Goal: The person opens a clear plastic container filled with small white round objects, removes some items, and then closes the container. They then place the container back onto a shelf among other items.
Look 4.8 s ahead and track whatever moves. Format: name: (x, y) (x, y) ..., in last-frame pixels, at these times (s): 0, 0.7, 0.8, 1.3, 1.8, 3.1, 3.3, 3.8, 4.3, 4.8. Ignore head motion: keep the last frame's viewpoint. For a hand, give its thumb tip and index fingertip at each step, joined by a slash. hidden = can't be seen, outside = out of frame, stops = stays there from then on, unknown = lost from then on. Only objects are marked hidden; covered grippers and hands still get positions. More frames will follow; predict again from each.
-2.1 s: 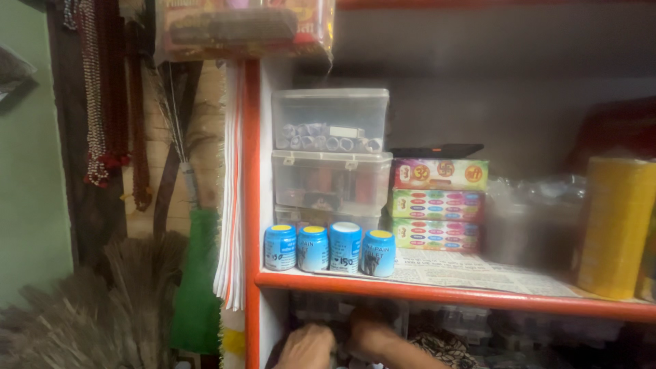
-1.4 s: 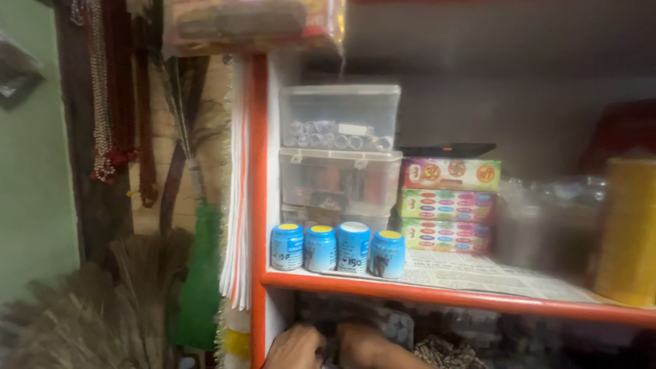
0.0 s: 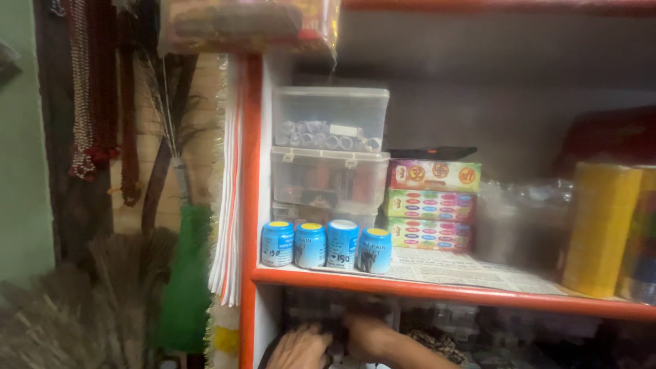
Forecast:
clear plastic box of white-capped bottles: (343, 357) (343, 357) (343, 357) (343, 357) (343, 357) (328, 352) (323, 351) (336, 357) (328, 358) (338, 361)
left hand: (324, 358)/(325, 344) (303, 342)/(310, 336) (310, 342)/(309, 338) (318, 349)/(315, 339) (310, 342)/(307, 335) (303, 318)/(299, 315) (305, 315)/(298, 315) (302, 318)/(299, 315) (308, 323)/(303, 317) outside/(309, 360)
right hand: (358, 340)/(349, 336) (361, 351)/(345, 348) (364, 350)/(347, 349) (361, 357)/(343, 353) (350, 359)/(338, 354) (329, 360)/(326, 354) (316, 360)/(316, 354) (302, 368)/(302, 357) (345, 346)/(341, 334) outside

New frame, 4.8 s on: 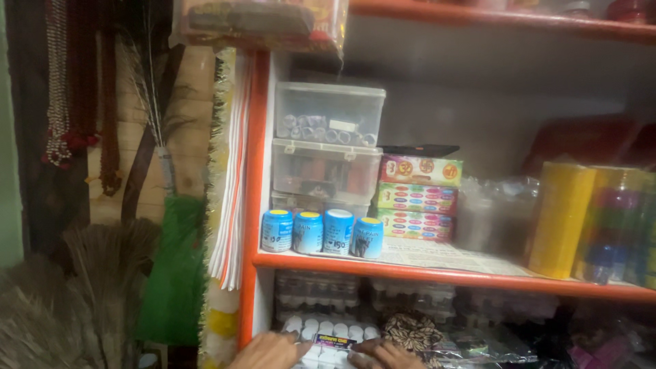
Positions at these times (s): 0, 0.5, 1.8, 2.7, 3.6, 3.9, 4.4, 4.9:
clear plastic box of white-capped bottles: (328, 344) (325, 351) (324, 344) (330, 348) (329, 351) (330, 349) (327, 338) (324, 330)
left hand: (293, 353)/(301, 345) outside/(302, 345) outside/(292, 346) (297, 367)/(305, 348) outside/(301, 347) outside/(304, 342) (296, 323)/(285, 318) (300, 314)/(308, 320)
right hand: outside/(353, 356) outside/(353, 356) outside/(349, 347) outside/(356, 352) outside/(356, 349) outside/(355, 346) (360, 365)/(365, 322) outside/(356, 323)

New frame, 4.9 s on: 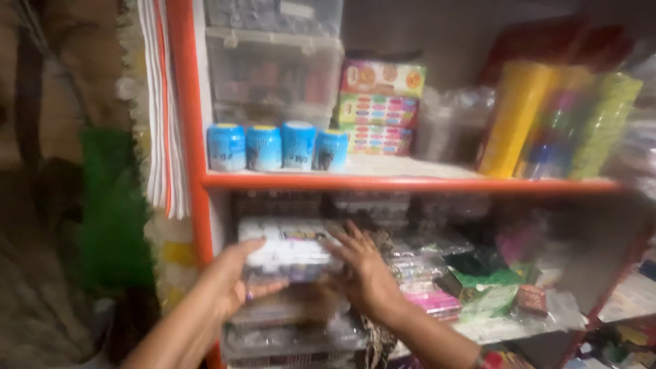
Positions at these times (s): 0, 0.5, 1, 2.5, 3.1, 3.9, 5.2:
clear plastic box of white-capped bottles: (289, 250) (353, 281) (474, 325) (304, 242) (345, 246) (477, 236) outside
left hand: (262, 238)/(271, 243) (284, 259)/(292, 265) (325, 264)/(331, 269) (234, 229)/(251, 240) (282, 228)/(284, 237) (369, 216)/(379, 221) outside
right hand: (326, 279)/(320, 238) (338, 327)/(306, 291) (423, 342)/(400, 285) (387, 225)/(385, 220) (324, 257)/(315, 231) (430, 249)/(424, 213) outside

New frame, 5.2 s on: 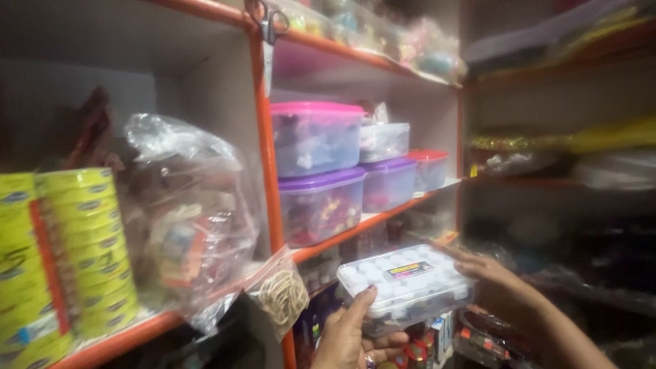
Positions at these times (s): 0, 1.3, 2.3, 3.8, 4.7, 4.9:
clear plastic box of white-capped bottles: (404, 286) (370, 298) (377, 294) (391, 295) hidden hidden
left hand: (370, 290)/(383, 298) (352, 334)/(346, 328) (354, 331)/(346, 326) outside/(259, 360) unknown
right hand: (459, 265)/(434, 248) (388, 287)/(378, 279) (387, 287)/(371, 272) (326, 323)/(309, 305) unknown

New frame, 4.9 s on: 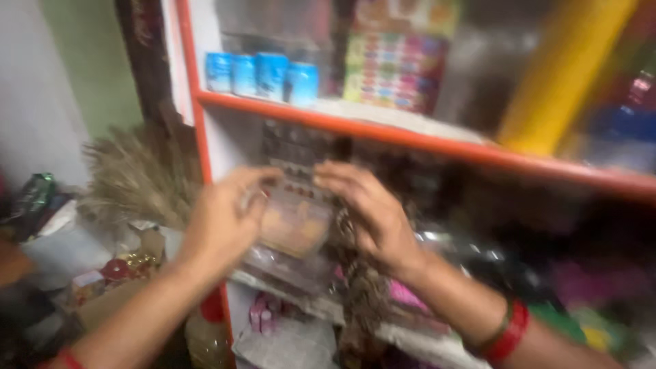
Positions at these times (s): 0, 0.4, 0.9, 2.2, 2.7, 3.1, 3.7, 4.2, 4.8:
black and beige patterned cloth: (361, 287) (361, 287) (361, 287) (265, 218) (258, 231) (301, 227) (302, 229) (350, 240) (346, 224)
flat clear plastic box with yellow packets: (292, 220) (292, 220) (292, 220) (292, 220) (292, 220) (292, 220) (292, 220) (297, 225) (303, 213)
left hand: (269, 201)/(284, 176) (260, 210)/(275, 201) (292, 215)/(297, 199) (265, 186)/(268, 172) (274, 198)/(277, 182) (275, 197)/(275, 184) (279, 214)/(275, 200) (274, 239)/(289, 213) (270, 208)/(276, 199)
right hand: (353, 217)/(322, 186) (334, 231)/(300, 208) (296, 223)/(301, 209) (278, 218)/(291, 201) (270, 217)/(288, 197) (320, 230)/(333, 211) (335, 232)/(339, 217) (372, 243)/(381, 213) (356, 230)/(366, 216)

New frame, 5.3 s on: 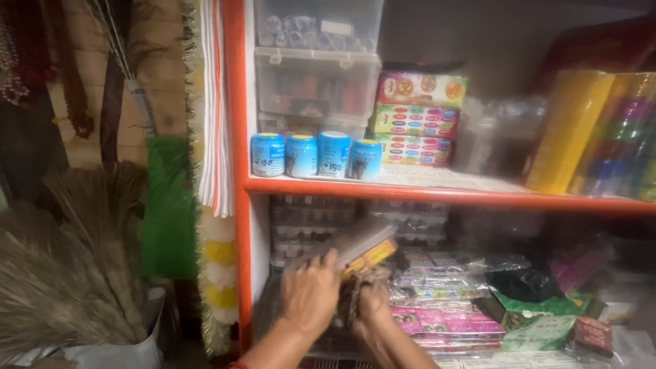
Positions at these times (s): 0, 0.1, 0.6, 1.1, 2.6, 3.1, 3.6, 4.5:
black and beige patterned cloth: (361, 289) (346, 306) (327, 315) (301, 329) (339, 291) (352, 292) stops
flat clear plastic box with yellow packets: (343, 256) (338, 257) (336, 251) (322, 259) (301, 297) stops
left hand: (341, 270)/(333, 253) (342, 272)/(329, 248) (309, 278)/(334, 241) (301, 289)/(320, 254) (299, 261)/(296, 247) (302, 220)/(293, 225) (300, 191)/(284, 184) (303, 184)/(287, 188)
right hand: (359, 279)/(352, 275) (349, 284)/(342, 283) (334, 304)/(331, 306) (319, 331)/(305, 311) (326, 255)/(330, 253) (349, 212)/(356, 210) (347, 189)/(350, 185) (339, 203)/(345, 182)

